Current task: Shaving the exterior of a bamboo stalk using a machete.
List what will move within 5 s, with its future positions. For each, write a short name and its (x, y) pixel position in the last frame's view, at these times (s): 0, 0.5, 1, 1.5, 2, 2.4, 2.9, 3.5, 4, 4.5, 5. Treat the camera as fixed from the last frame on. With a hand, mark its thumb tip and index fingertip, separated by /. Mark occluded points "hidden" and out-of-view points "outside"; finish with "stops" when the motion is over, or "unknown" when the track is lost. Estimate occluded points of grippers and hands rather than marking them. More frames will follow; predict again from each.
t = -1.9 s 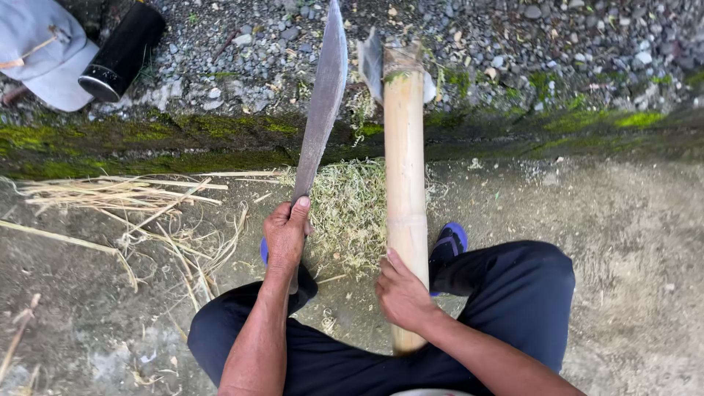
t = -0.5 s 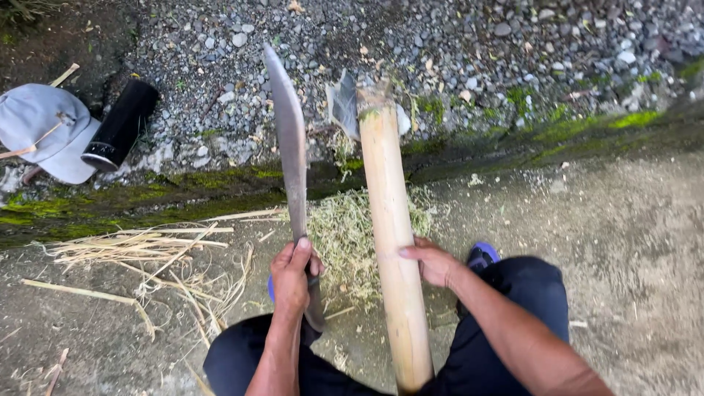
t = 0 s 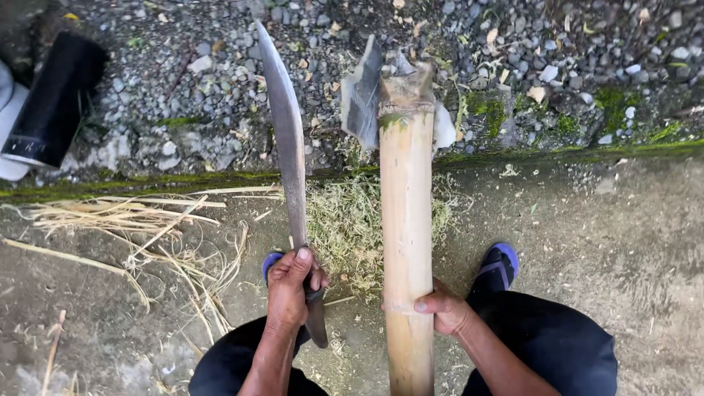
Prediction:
machete with wooden handle: (293, 181) (308, 185) (365, 170) (379, 138) (390, 257) (385, 161) (389, 256) (390, 255) (388, 307) (381, 216) (378, 250)
left hand: (305, 253)/(314, 270) (312, 251)/(318, 269) (342, 212)/(332, 238) (352, 176)/(342, 194) (354, 267)/(340, 272) (352, 187)/(330, 192) (345, 273)/(326, 280) (343, 270)/(322, 279) (348, 324)/(323, 312) (357, 238)/(319, 247) (376, 285)/(346, 302)
right hand: (418, 307)/(390, 279) (387, 313)/(411, 278) (435, 179)/(446, 149) (442, 97)/(450, 62) (446, 245)/(467, 211) (453, 137)/(477, 103) (446, 264)/(461, 224) (448, 260)/(461, 224) (451, 314)/(467, 271) (453, 202)/(473, 163) (447, 239)/(462, 211)

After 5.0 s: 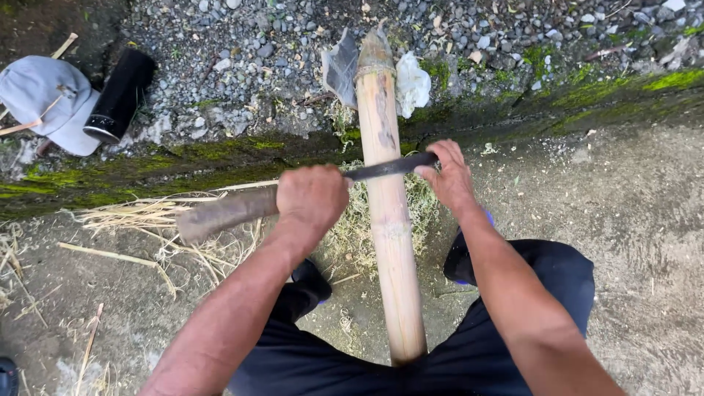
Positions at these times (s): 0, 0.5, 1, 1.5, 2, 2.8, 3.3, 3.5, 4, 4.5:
machete with wooden handle: (352, 176) (362, 208) (360, 225) (365, 229) (367, 207) (360, 158) (355, 121) (349, 101) (364, 225) (350, 93)
left hand: (344, 185)/(322, 203) (354, 214)/(331, 229) (347, 230)/(325, 244) (344, 237)/(327, 245) (344, 222)/(329, 229) (336, 174)/(325, 189) (335, 148)/(325, 166) (333, 134)/(326, 154) (341, 241)/(329, 249) (332, 121)/(319, 136)
right hand: (414, 174)/(426, 153) (424, 204)/(435, 185) (429, 219)/(448, 191) (428, 219)/(443, 191) (424, 207)/(440, 173) (404, 139)/(417, 107) (391, 91)/(397, 57) (384, 69)/(382, 32) (416, 217)/(421, 186) (404, 58)/(402, 26)

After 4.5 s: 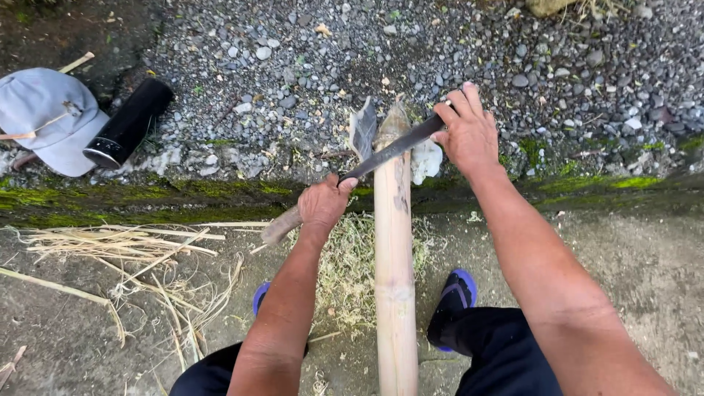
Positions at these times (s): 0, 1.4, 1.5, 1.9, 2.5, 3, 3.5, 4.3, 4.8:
machete with wooden handle: (377, 160) (365, 198) (364, 214) (376, 257) (376, 271) (378, 289) (373, 297) (372, 287) (376, 289)
left hand: (355, 181)/(336, 192) (350, 210)/(329, 222) (349, 224)/(329, 240) (346, 269)/(328, 277) (348, 283)/(332, 291) (359, 300)/(338, 298) (366, 312)/(340, 314) (360, 293)/(344, 296) (384, 304)/(362, 304)
right hand: (434, 140)/(436, 113) (430, 178)/(434, 151) (429, 197)/(436, 170) (433, 255)/(441, 227) (435, 268)/(441, 239) (444, 289)/(451, 262) (462, 290)/(472, 266) (487, 320)/(503, 305) (434, 285)/(446, 257)

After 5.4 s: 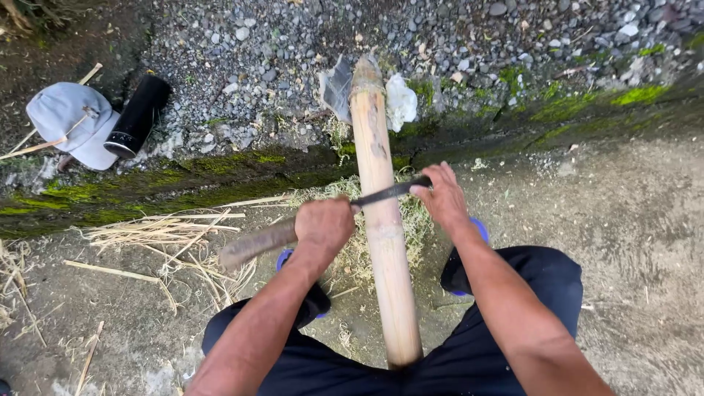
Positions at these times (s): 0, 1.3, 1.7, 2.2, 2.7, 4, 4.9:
machete with wooden handle: (354, 204) (354, 216) (357, 219) (356, 228) (355, 230) (356, 213) (379, 211)
left hand: (349, 205)/(337, 212) (349, 213)/(335, 222) (354, 221)/(335, 230) (357, 235)/(335, 245) (352, 231)/(333, 242) (331, 225)/(321, 229) (373, 256)/(377, 277)
right hand: (413, 192)/(420, 173) (413, 197)/(422, 182) (412, 204)/(424, 184) (415, 221)/(423, 212) (415, 214)/(424, 197) (412, 199)/(417, 172) (394, 238)/(386, 240)

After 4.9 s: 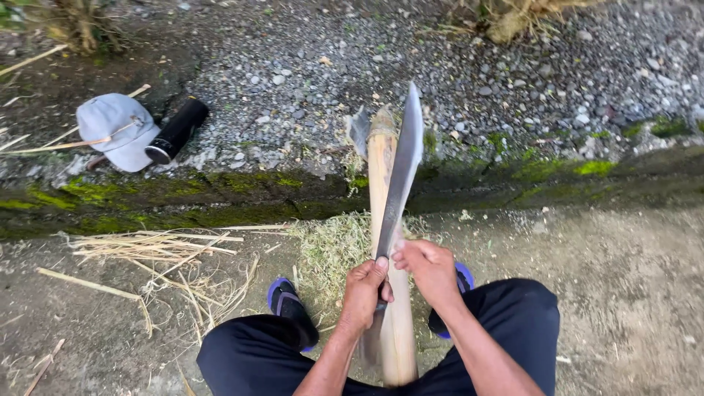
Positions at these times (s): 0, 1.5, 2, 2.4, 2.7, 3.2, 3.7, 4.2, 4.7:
machete with wooden handle: (391, 220) (291, 212) (305, 209) (315, 213) (315, 214) (323, 209) (329, 205) (310, 207) (330, 204)
thick bamboo stalk: (388, 247) (388, 247) (380, 225) (378, 235) (381, 239) (388, 232) (389, 230) (394, 239) (385, 237)
left hand: (383, 258)/(385, 278) (294, 227)/(303, 245) (304, 224)/(315, 240) (314, 229)/(323, 245) (315, 232)/(324, 248) (321, 231)/(329, 248) (325, 238)/(331, 251) (315, 233)/(318, 243) (325, 232)/(327, 247)
right hand: (403, 242)/(395, 245) (403, 254)/(414, 237) (389, 239)/(369, 239) (382, 265)/(374, 264) (371, 273)/(383, 262) (369, 268)/(402, 249) (378, 250)/(400, 235) (382, 282)/(396, 265) (376, 285)/(389, 276)

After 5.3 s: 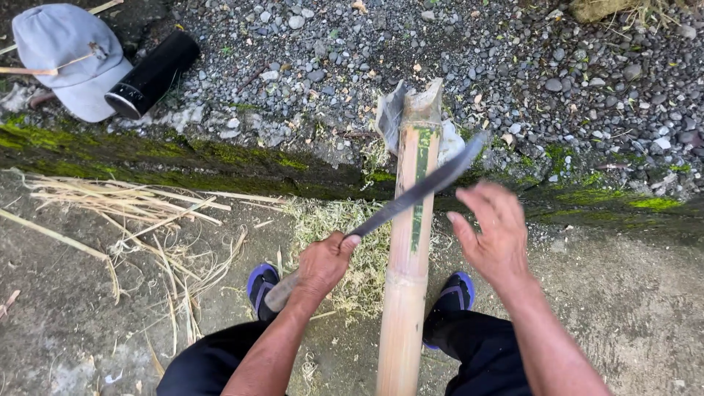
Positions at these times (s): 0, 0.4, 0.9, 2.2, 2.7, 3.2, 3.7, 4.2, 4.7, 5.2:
machete with wooden handle: (385, 215) (397, 132) (398, 123) (383, 204) (368, 268) (372, 262) (388, 131) (388, 149) (375, 251) (384, 142)
left hand: (353, 237)/(343, 250) (374, 146)/(356, 160) (377, 132)/(358, 144) (358, 218)/(337, 222) (343, 281)/(321, 284) (339, 276)/(323, 284) (361, 147)/(344, 162) (358, 163)/(340, 177) (341, 262)/(322, 265) (352, 156)/(336, 171)
right hand: (448, 218)/(458, 194) (456, 110)/(467, 97) (457, 108)/(473, 79) (433, 196)/(461, 174) (422, 263)/(446, 237) (429, 252)/(449, 223) (440, 113)/(464, 79) (437, 132)/(457, 99) (425, 246)/(446, 219) (432, 130)/(453, 101)

